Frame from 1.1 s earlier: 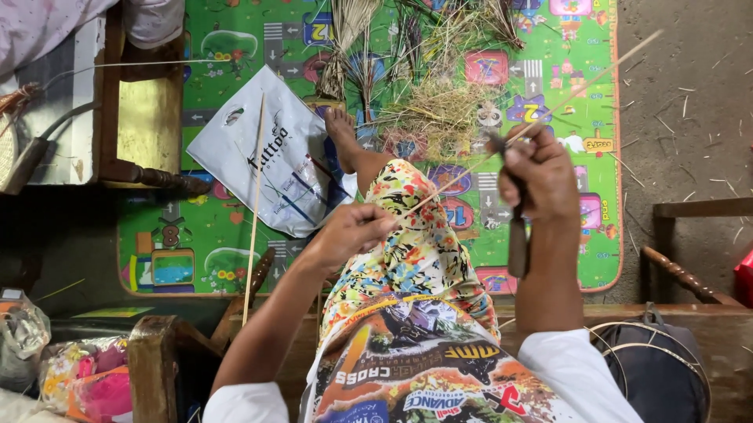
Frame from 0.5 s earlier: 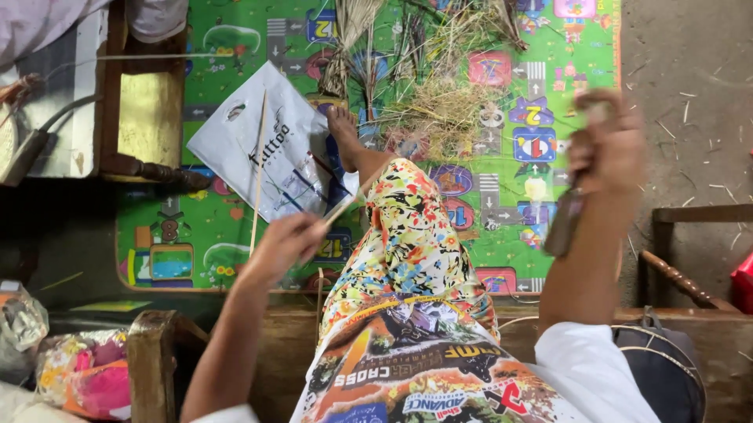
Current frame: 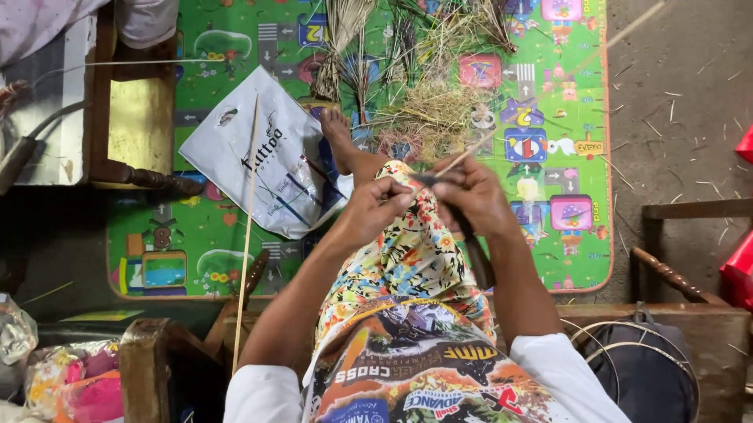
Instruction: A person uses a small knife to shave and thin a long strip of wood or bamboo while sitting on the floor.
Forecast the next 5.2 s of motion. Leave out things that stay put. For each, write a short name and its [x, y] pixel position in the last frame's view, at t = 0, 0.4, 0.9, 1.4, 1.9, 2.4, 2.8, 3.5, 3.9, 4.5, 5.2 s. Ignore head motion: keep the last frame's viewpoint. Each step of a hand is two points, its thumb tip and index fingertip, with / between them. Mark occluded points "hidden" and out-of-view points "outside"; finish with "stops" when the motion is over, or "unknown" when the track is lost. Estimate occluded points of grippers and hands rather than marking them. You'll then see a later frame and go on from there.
small dark knife: [464, 223] [558, 194] [469, 219] [508, 200] [573, 185] [449, 226] [484, 211] [536, 197] [493, 199] [459, 226] [539, 185]
long thin bamboo strip: [476, 147] [469, 179] [418, 159] [451, 176] [391, 167] [448, 157] [456, 165] [391, 190] [426, 175] [452, 161] [377, 180]
left hand: [408, 201]/[409, 202] [348, 244]/[352, 242] [383, 199]/[385, 190] [389, 220]/[391, 222] [322, 230]/[331, 229] [397, 197]/[403, 195] [382, 214]/[390, 212] [326, 233]/[338, 236] [374, 213]/[377, 222] [404, 204]/[408, 206] [344, 217]/[345, 219]
right hand: [442, 190]/[442, 167] [546, 143]/[554, 124] [452, 168]/[452, 147] [497, 153]/[498, 134] [575, 132]/[584, 117] [420, 195]/[421, 172] [468, 174]/[472, 150] [535, 143]/[535, 108] [480, 147]/[483, 130] [431, 196]/[433, 170] [544, 127]/[539, 114]

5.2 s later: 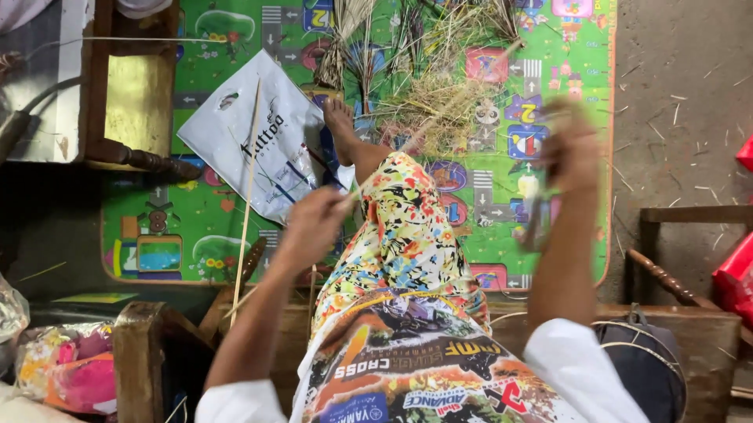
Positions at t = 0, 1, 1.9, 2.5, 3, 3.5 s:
small dark knife: [546, 182] [585, 158] [548, 171] [453, 215] [543, 181] [451, 214]
long thin bamboo strip: [382, 170] [362, 218] [379, 236] [437, 164] [410, 201] [429, 155]
left hand: [347, 206]/[349, 209] [351, 235]/[354, 234] [365, 242]/[366, 236] [409, 191]/[411, 198] [369, 229]/[377, 230] [414, 176]/[415, 179]
right hand: [554, 124]/[550, 110] [592, 107]/[607, 93] [558, 111]/[564, 99] [431, 182]/[430, 160] [532, 130]/[535, 111] [435, 170]/[437, 151]

